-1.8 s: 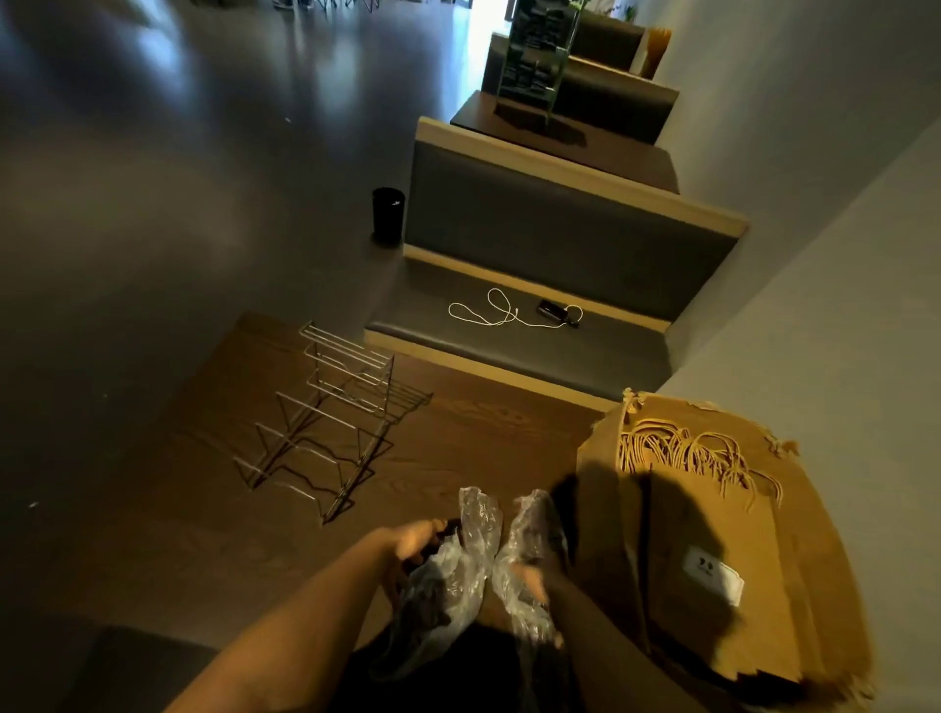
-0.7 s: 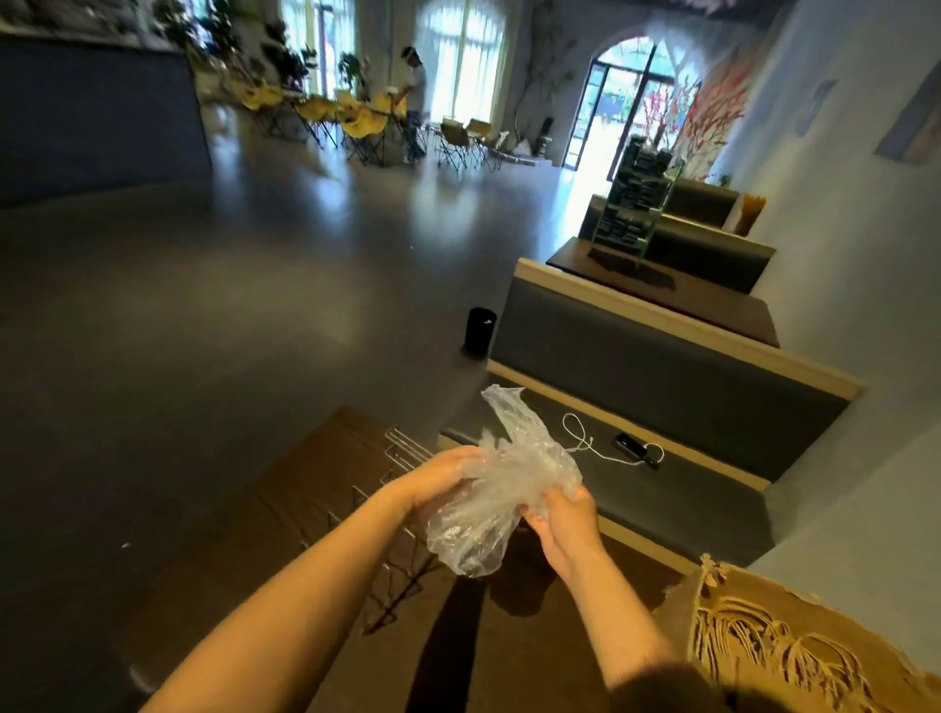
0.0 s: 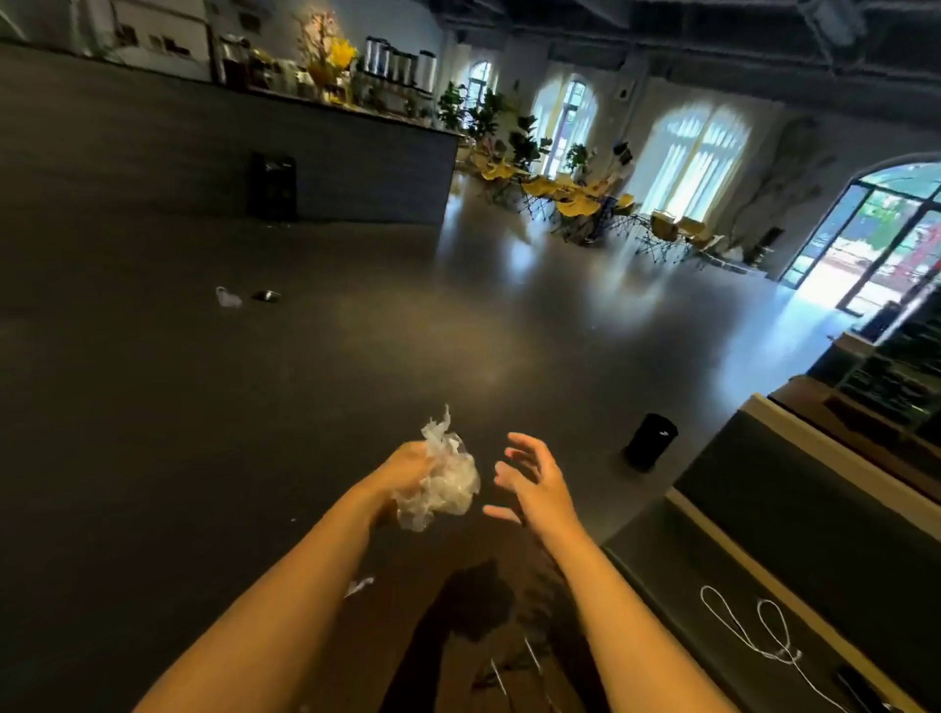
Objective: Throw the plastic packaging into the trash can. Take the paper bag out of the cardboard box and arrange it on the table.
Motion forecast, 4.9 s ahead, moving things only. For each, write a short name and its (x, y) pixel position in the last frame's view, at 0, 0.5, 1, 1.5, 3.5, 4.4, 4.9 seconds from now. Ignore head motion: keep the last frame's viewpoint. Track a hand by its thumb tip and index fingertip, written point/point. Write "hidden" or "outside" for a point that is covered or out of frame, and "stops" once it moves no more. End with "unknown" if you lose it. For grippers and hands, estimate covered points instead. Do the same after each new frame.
clear plastic packaging: (438, 475) (268, 485) (255, 571) (279, 638) hidden hidden hidden
white plastic bag: hidden (333, 621) (333, 621) (333, 621) (306, 616) hidden hidden
left hand: (454, 458)/(460, 466) (284, 487)/(284, 477) (256, 583)/(257, 572) (299, 657)/(289, 638) (286, 619)/(284, 623) (652, 454)/(665, 460) outside
right hand: (493, 467)/(501, 438) (276, 488)/(265, 493) (278, 562)/(255, 547) (287, 654)/(281, 650) (291, 587)/(281, 596) (699, 523)/(681, 510) outside

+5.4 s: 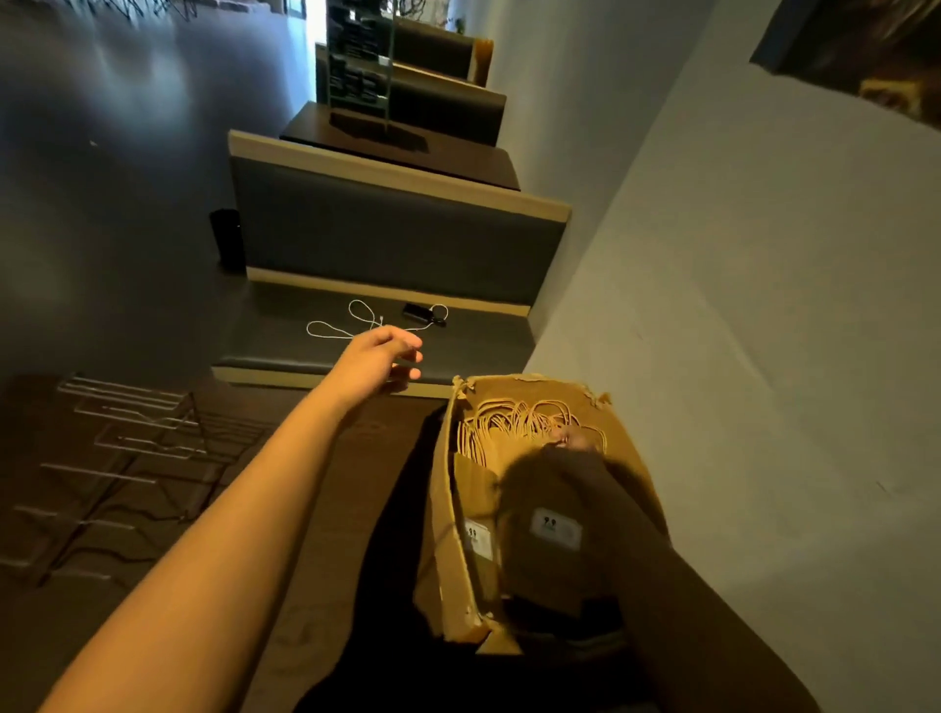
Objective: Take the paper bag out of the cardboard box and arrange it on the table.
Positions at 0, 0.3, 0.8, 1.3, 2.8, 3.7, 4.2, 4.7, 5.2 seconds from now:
metal wire rack: (106, 468) (106, 468) (106, 468) (106, 468) (106, 468) (106, 468) (106, 468) (106, 468) (70, 479)
narrow brown paper bag: hidden (552, 516) (540, 526) (424, 457) (400, 480) (355, 537) (381, 548) hidden hidden
narrow brown paper bag: (476, 529) (476, 529) (476, 529) (476, 529) (496, 474) (357, 530) (386, 547) (388, 563) (388, 563)
left hand: (408, 341)/(421, 346) (459, 438)/(475, 439) (447, 459)/(462, 457) (420, 463)/(421, 433) (391, 488)/(394, 459) (333, 533)/(324, 539) (381, 598)/(378, 568) (212, 521)/(211, 501) (109, 579)/(99, 524)
right hand: (537, 453)/(543, 445) (500, 527)/(540, 504) (522, 498)/(520, 494) (447, 463)/(439, 450) (526, 436)/(510, 426) (363, 530)/(380, 493) (374, 587)/(347, 546) (252, 492)/(268, 445) (83, 448)/(147, 391)

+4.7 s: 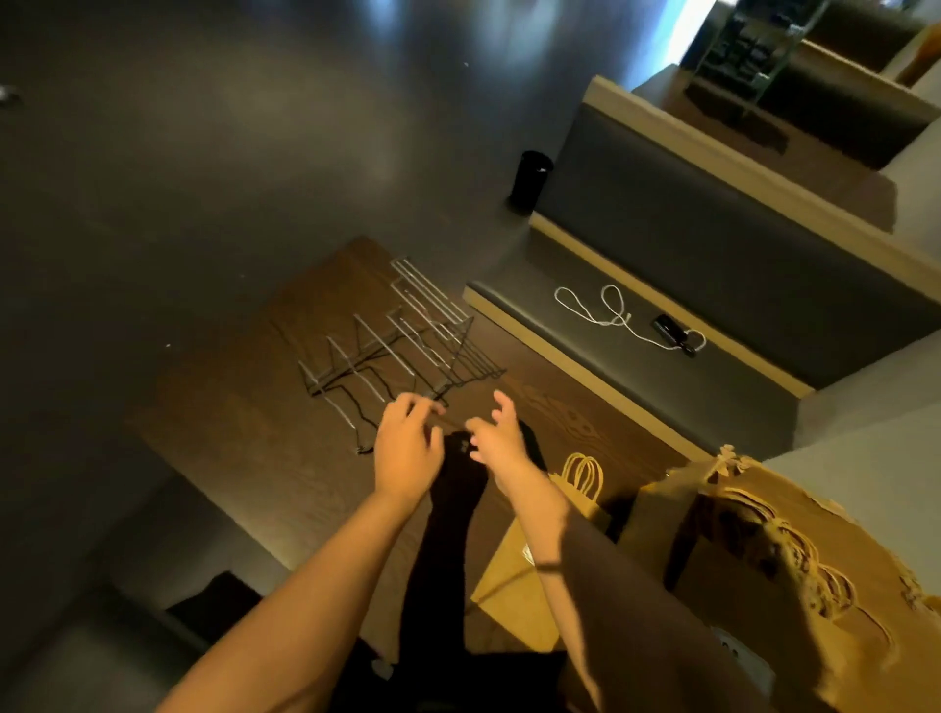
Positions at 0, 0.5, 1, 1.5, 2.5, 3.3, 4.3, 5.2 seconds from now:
metal wire rack: (385, 350) (353, 327) (275, 289) (292, 309) stops
wide brown paper bag: hidden hidden hidden hidden (805, 681) (491, 425) (344, 403) (371, 425)
left hand: (431, 431)/(438, 413) (347, 423)/(359, 377) (268, 385)/(278, 331) (477, 366)/(484, 358) (751, 598)/(753, 587) (454, 434)/(490, 381) (451, 406)/(445, 402) (703, 558)/(715, 561)
right hand: (467, 424)/(496, 389) (378, 313)/(435, 290) (299, 275)/(352, 250) (574, 338)/(581, 310) (825, 601)/(811, 612) (533, 463)/(580, 462) (532, 404)/(522, 394) (716, 645)/(837, 658)

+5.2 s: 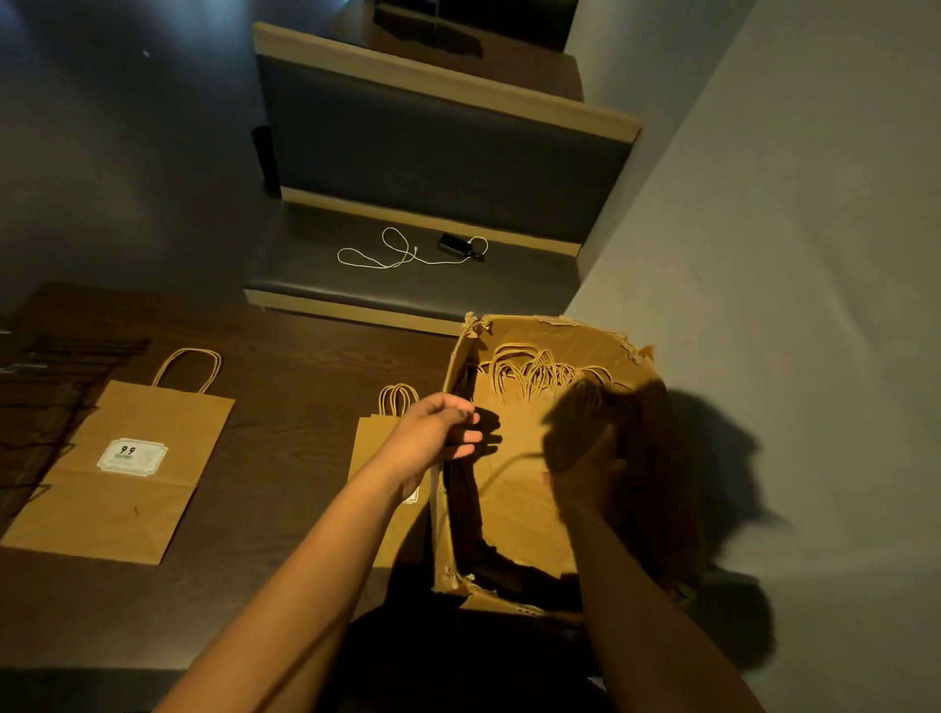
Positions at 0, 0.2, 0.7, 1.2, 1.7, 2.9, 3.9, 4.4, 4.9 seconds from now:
narrow brown paper bag: (581, 470) (580, 470) (469, 403) (413, 401) (409, 399) (386, 400) (312, 397) (279, 482) (279, 490)
narrow brown paper bag: hidden hidden hidden hidden (555, 459) (390, 397) (317, 394) (282, 481) (282, 489)
narrow brown paper bag: hidden hidden hidden hidden hidden (530, 463) (351, 377) (274, 474) (273, 484)
left hand: (461, 412)/(475, 411) (470, 411)/(481, 412) (471, 417)/(476, 390) (398, 396)/(404, 386) (390, 393)/(400, 384) (374, 401)/(381, 378) (291, 381)/(317, 378) (246, 474)/(236, 454) (257, 525)/(258, 514)
right hand: (537, 475)/(612, 431) (581, 442)/(612, 422) (496, 355)/(493, 346) unknown

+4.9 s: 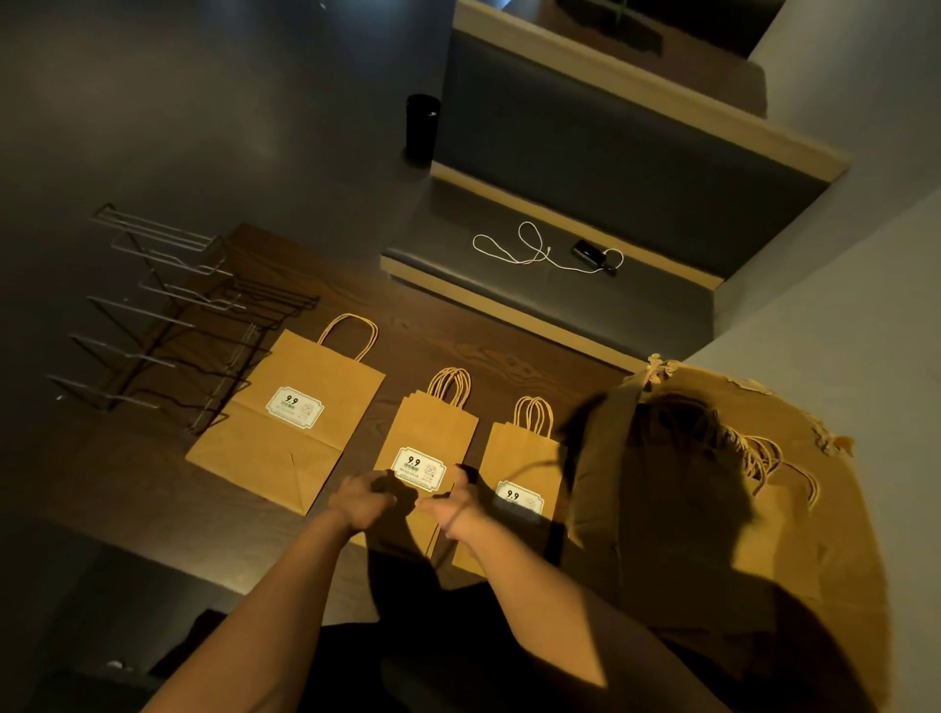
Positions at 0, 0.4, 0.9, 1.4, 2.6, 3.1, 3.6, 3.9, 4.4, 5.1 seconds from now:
narrow brown paper bag: hidden hidden (657, 514) (682, 505) (574, 428) (566, 393) (500, 451) (504, 491) (514, 520) hidden
narrow brown paper bag: hidden hidden hidden hidden hidden (729, 421) (512, 450) (510, 489) (518, 520) (518, 514)
left hand: (391, 503)/(385, 488) (460, 409)/(473, 399) (630, 476)/(641, 466) (630, 468)/(638, 459) (553, 444)/(561, 409) (540, 399)/(548, 371) (477, 458)/(485, 413) (479, 488)/(476, 448) (508, 536)/(502, 503) (612, 446)/(608, 433)
right hand: (415, 503)/(448, 469) (611, 372)/(606, 361) (618, 566)/(638, 487) (679, 511)/(669, 503) unknown

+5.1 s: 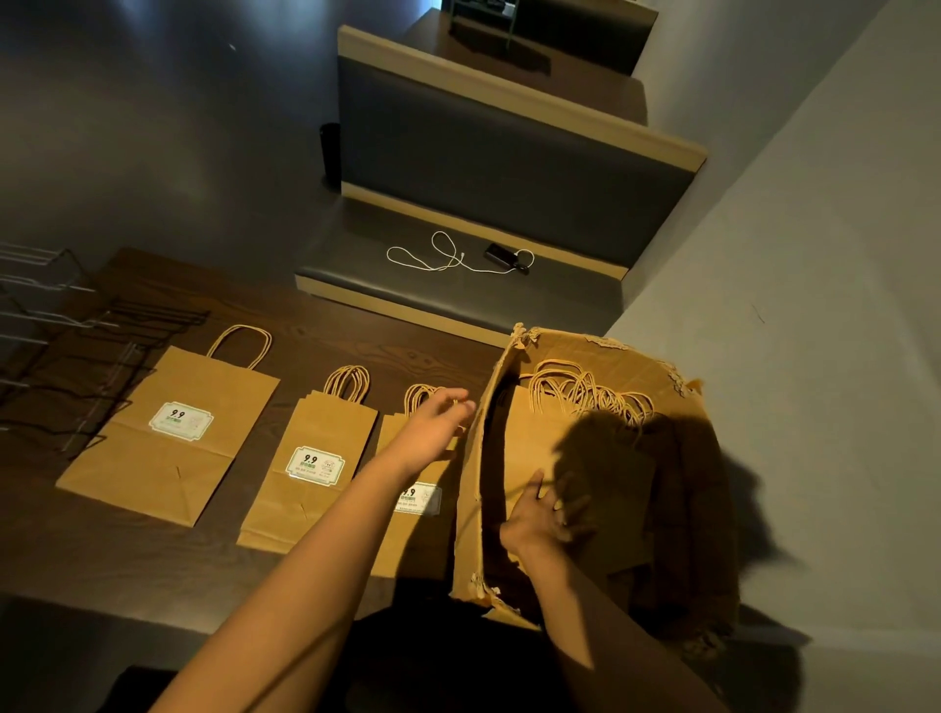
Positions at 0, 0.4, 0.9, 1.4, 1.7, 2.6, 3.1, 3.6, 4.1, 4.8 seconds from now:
wide brown paper bag: (562, 478) (561, 482) (561, 489) (528, 358) (468, 378) (390, 379) (184, 375) (159, 425) (149, 424) (158, 433)
narrow brown paper bag: hidden hidden hidden hidden hidden (517, 425) (326, 429) (305, 462) (310, 479) (299, 474)
left hand: (469, 405)/(471, 396) (478, 462)/(476, 409) (482, 463)/(472, 407) (546, 368)/(543, 348) (429, 397)/(446, 361) (332, 386)/(342, 347) (120, 374)/(125, 328) (186, 517)/(193, 470) (212, 506)/(212, 480) (280, 539)/(245, 473)
right hand: (498, 526)/(543, 471) (526, 507)/(578, 453) (572, 483)/(595, 442) (530, 353)/(510, 340) (540, 407)/(553, 396) (519, 407)/(537, 367) (309, 421)/(325, 337) (267, 526)/(291, 463) (299, 520)/(330, 458) (391, 413)/(393, 384)

